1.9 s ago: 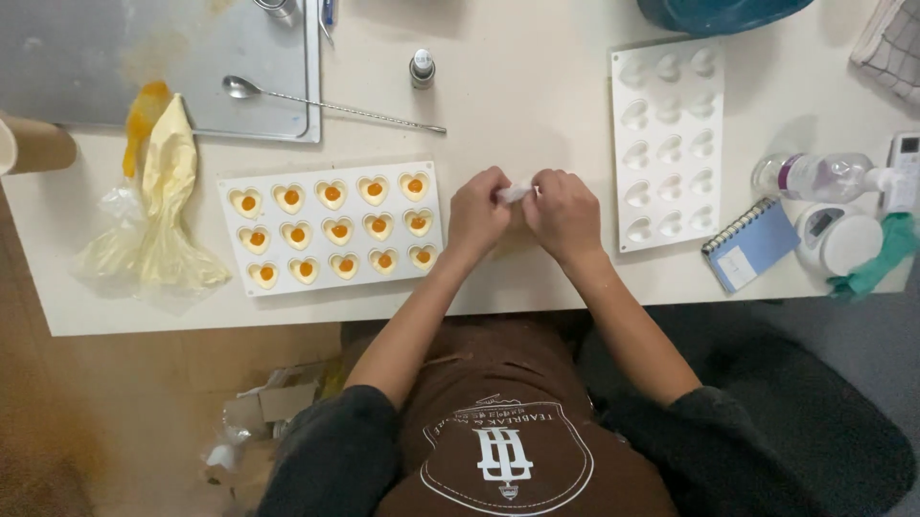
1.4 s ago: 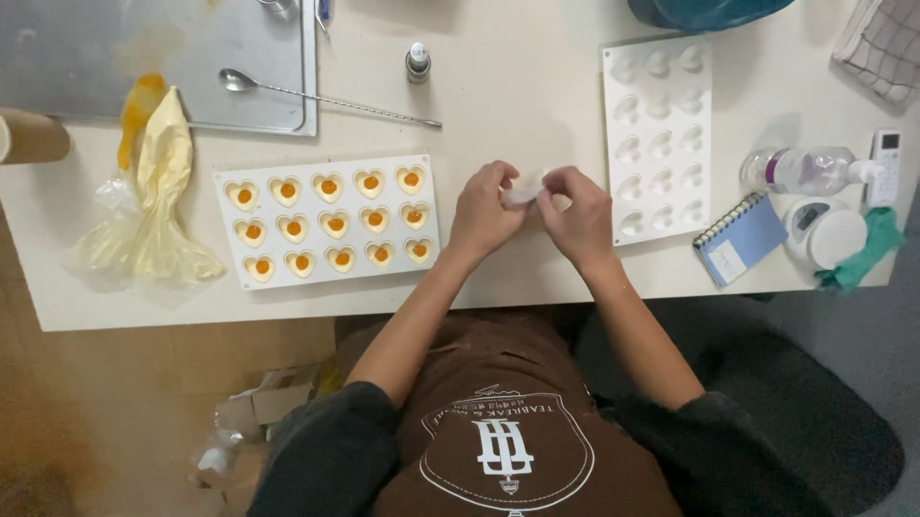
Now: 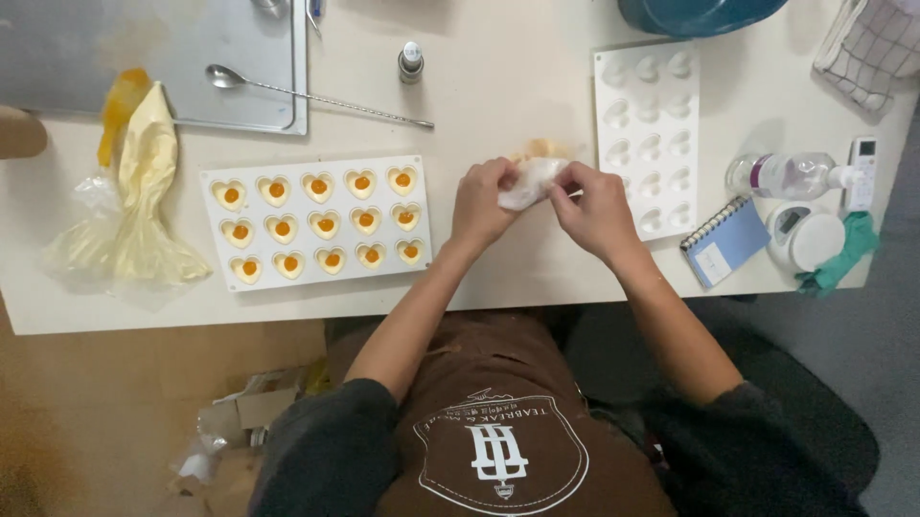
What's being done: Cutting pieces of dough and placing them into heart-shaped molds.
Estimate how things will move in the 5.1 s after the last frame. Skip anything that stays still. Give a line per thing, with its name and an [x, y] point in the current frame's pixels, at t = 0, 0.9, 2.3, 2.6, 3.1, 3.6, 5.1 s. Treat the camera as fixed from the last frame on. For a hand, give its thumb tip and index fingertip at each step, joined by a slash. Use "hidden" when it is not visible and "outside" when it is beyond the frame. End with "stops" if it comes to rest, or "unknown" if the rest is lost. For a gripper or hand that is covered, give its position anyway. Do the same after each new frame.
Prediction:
clear plastic bag of dough rounds: [535, 172] [569, 182] [522, 196] [526, 204] [521, 200] [538, 206] [505, 172]
left hand: [527, 202]/[519, 181] [529, 181]/[538, 178] [502, 212]/[504, 221] [515, 210]/[517, 225] [510, 213]/[515, 222] [530, 214]/[538, 214] [379, 303]/[401, 291]
right hand: [552, 190]/[556, 190] [628, 155]/[626, 150] [547, 251]/[543, 203] [552, 242]/[558, 231] [544, 239]/[550, 236] [557, 241]/[563, 231] [389, 335]/[382, 294]

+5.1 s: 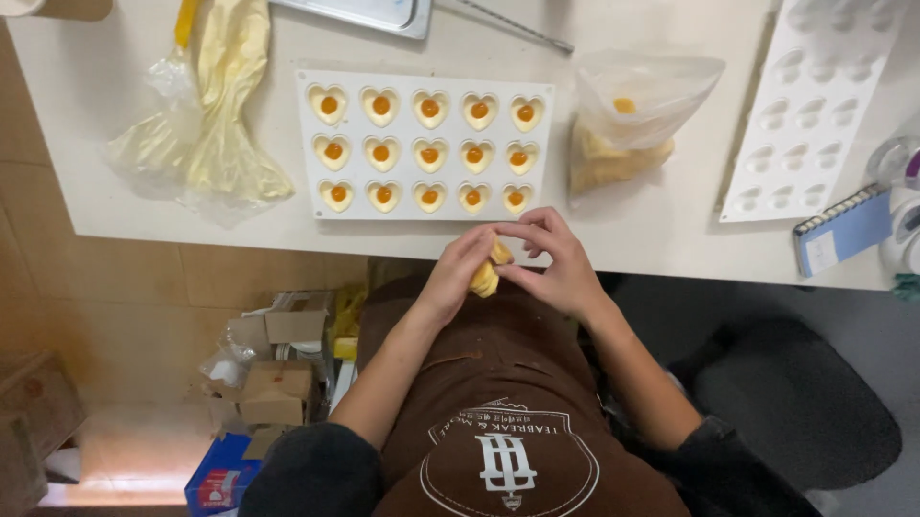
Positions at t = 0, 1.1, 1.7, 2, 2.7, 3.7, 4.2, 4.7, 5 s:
stack of yellow dough rounds: [489, 270] [454, 273] [451, 245] [494, 233] [437, 163] outside outside outside outside
left hand: [489, 234]/[507, 225] [458, 263]/[476, 234] [449, 206]/[472, 219] [480, 199]/[496, 201] [420, 140]/[433, 135] outside outside outside outside
right hand: [495, 270]/[498, 224] [498, 229]/[489, 228] [529, 208]/[524, 203] [508, 248]/[511, 217] [456, 148]/[461, 125] outside outside outside outside

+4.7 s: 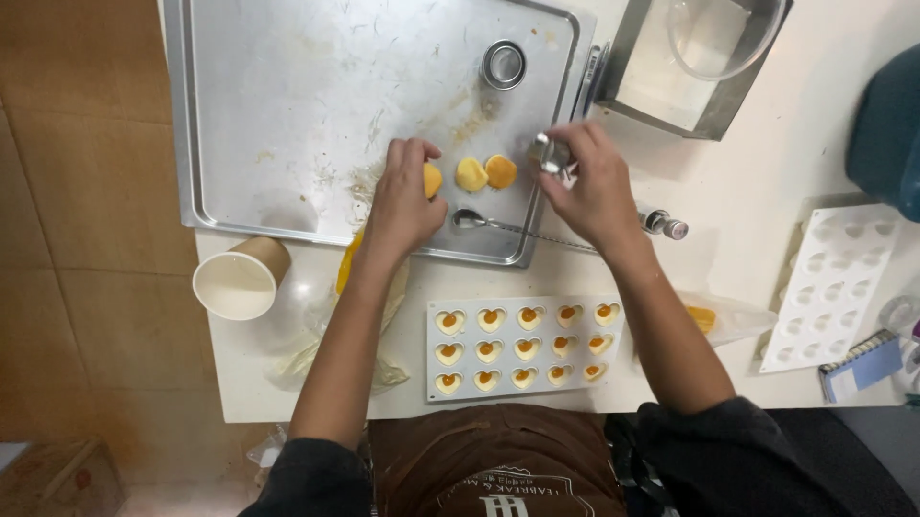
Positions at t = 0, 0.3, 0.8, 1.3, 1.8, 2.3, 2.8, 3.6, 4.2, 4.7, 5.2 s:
medium metal ring cutter: [551, 154] [545, 199] [522, 190] [498, 195] [539, 195] [535, 226] [532, 240] [525, 242] [523, 242] [551, 235] [534, 192]
stack of yellow dough rounds: [430, 180] [436, 189] [421, 187] [420, 203] [473, 182] [447, 217] [475, 219] [480, 229] [466, 224] [458, 223] hidden
pale yellow dough round: [471, 174] [471, 174] [471, 174] [476, 196] [505, 186] [511, 179] [511, 179] [511, 179] [511, 179] [511, 179] [507, 186]
orange dough round: [499, 171] [499, 171] [506, 191] [511, 192] [516, 193] [514, 212] stops
left hand: [437, 201]/[434, 155] [446, 202]/[440, 169] [439, 194]/[417, 156] [427, 198]/[411, 171] [482, 196]/[489, 161] [458, 244]/[450, 203] [483, 243]/[475, 207] [495, 246]/[482, 212] [460, 225]/[461, 221] [455, 223]/[450, 210] [484, 195]/[485, 170]
right hand: [542, 174]/[544, 136] [530, 203]/[532, 194] [507, 205]/[512, 187] [478, 215]/[484, 192] [517, 212]/[522, 177] [521, 237]/[519, 204] [517, 245]/[522, 227] [498, 247]/[497, 224] [500, 249]/[507, 240] [529, 235]/[537, 216] [521, 187]/[519, 174]

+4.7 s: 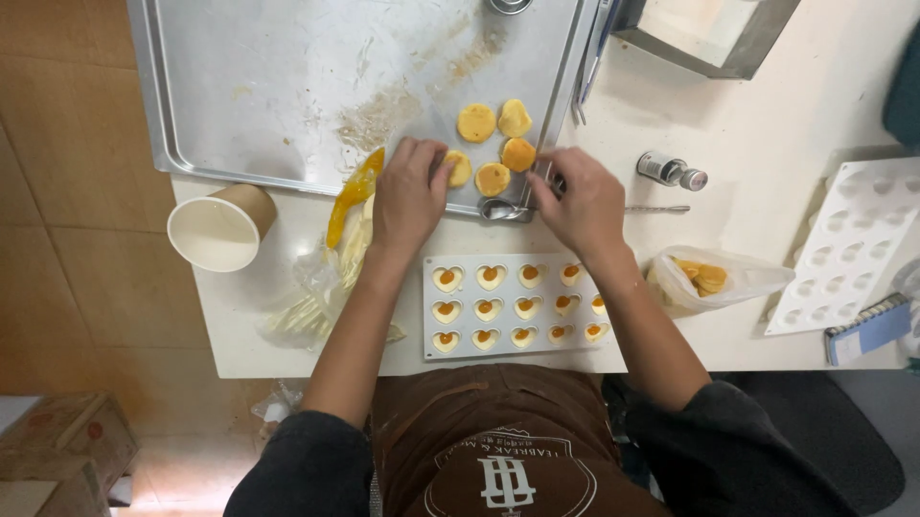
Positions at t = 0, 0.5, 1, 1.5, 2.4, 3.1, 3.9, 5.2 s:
medium metal ring cutter: [553, 181] [537, 132] [543, 114] [541, 171] [563, 134] [527, 132] [497, 292] [518, 62]
left hand: [451, 168]/[446, 153] [482, 136]/[484, 107] [497, 120]/[490, 120] [503, 139]/[488, 116] [502, 114]/[501, 114] [460, 153]/[463, 135] [412, 234]/[418, 224] [435, 256]/[434, 252]
right hand: [530, 182]/[540, 161] [523, 127]/[521, 112] [521, 127]/[529, 112] [519, 180]/[529, 154] [573, 109]/[559, 125] [521, 158]/[522, 110] [493, 306]/[485, 275] [509, 84]/[525, 25]

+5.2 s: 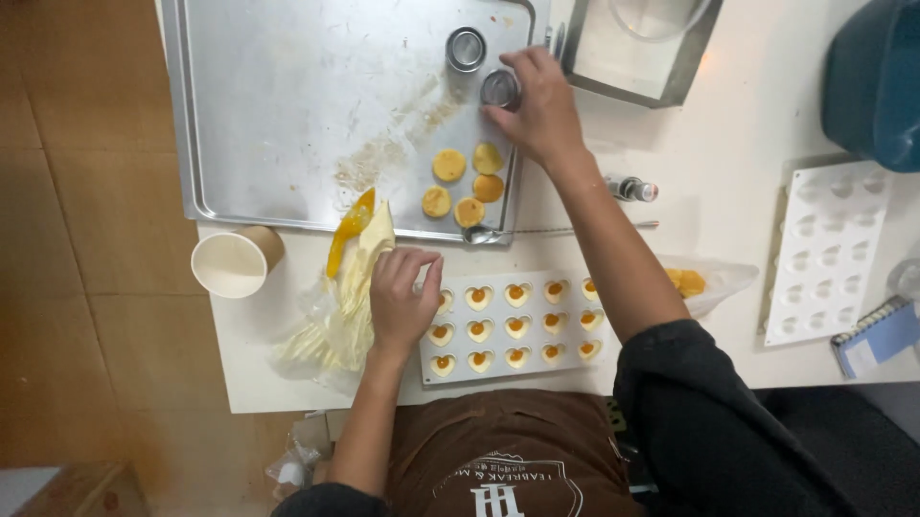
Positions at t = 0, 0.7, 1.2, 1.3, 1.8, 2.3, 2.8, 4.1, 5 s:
medium metal ring cutter: [499, 90] hidden hidden hidden hidden [498, 68] stops
small metal ring cutter: [464, 50] [503, 84] [488, 286] [487, 288] [503, 216] [451, 144] [454, 142] [445, 150] [483, 136]
yellow dough round: [448, 165] [448, 165] [448, 165] [448, 165] [448, 165] [448, 165] [448, 165] [448, 165] [455, 139]
left hand: [437, 264]/[436, 259] [421, 270]/[420, 264] [420, 275]/[419, 274] [418, 282]/[417, 282] [426, 277]/[427, 271] [467, 244]/[464, 225] [437, 191]/[431, 172] [447, 168]/[433, 139] [446, 169]/[435, 127]
right hand: [493, 110]/[502, 59] [501, 97]/[499, 91] [492, 301]/[485, 271] [491, 304]/[481, 268] [506, 230]/[499, 198] [459, 162]/[446, 128] [455, 159]/[446, 127] [454, 157]/[447, 142] [491, 136]/[497, 112]

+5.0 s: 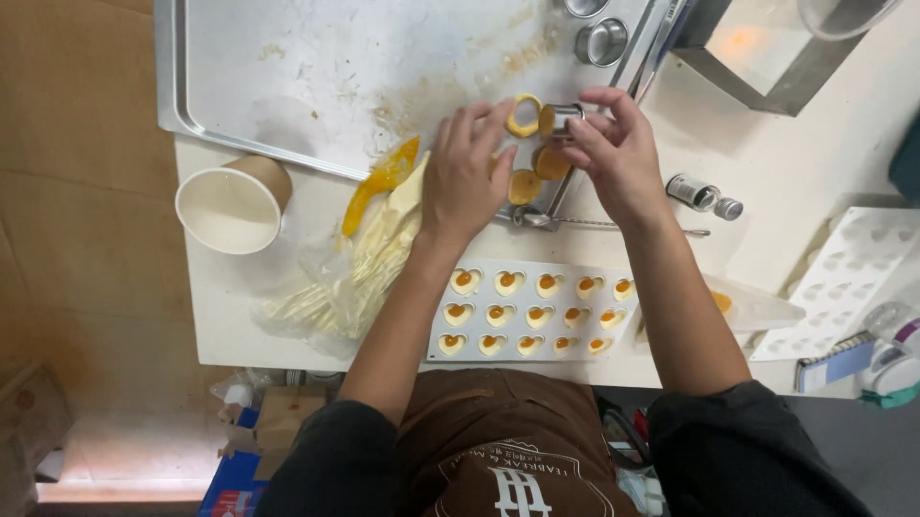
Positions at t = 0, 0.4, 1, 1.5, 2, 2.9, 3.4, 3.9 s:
small metal ring cutter: [565, 122] [545, 151] [599, 190] [589, 178] [542, 175] [501, 190] hidden hidden
orange dough round: [551, 162] [551, 162] [551, 162] [550, 165] [499, 170] hidden hidden hidden
left hand: [507, 149]/[510, 99] [518, 148]/[527, 130] [530, 191]/[525, 175] [499, 173]/[485, 162] [492, 175]/[477, 173] [474, 193]/[478, 171] [454, 191]/[458, 174] [441, 186]/[445, 170]
right hand: [576, 126]/[584, 95] [551, 164]/[538, 169] [603, 180]/[595, 169] [555, 185]/[566, 171] [504, 188]/[510, 170] [490, 204]/[490, 173] [469, 134]/[483, 76] [477, 110]/[494, 46]

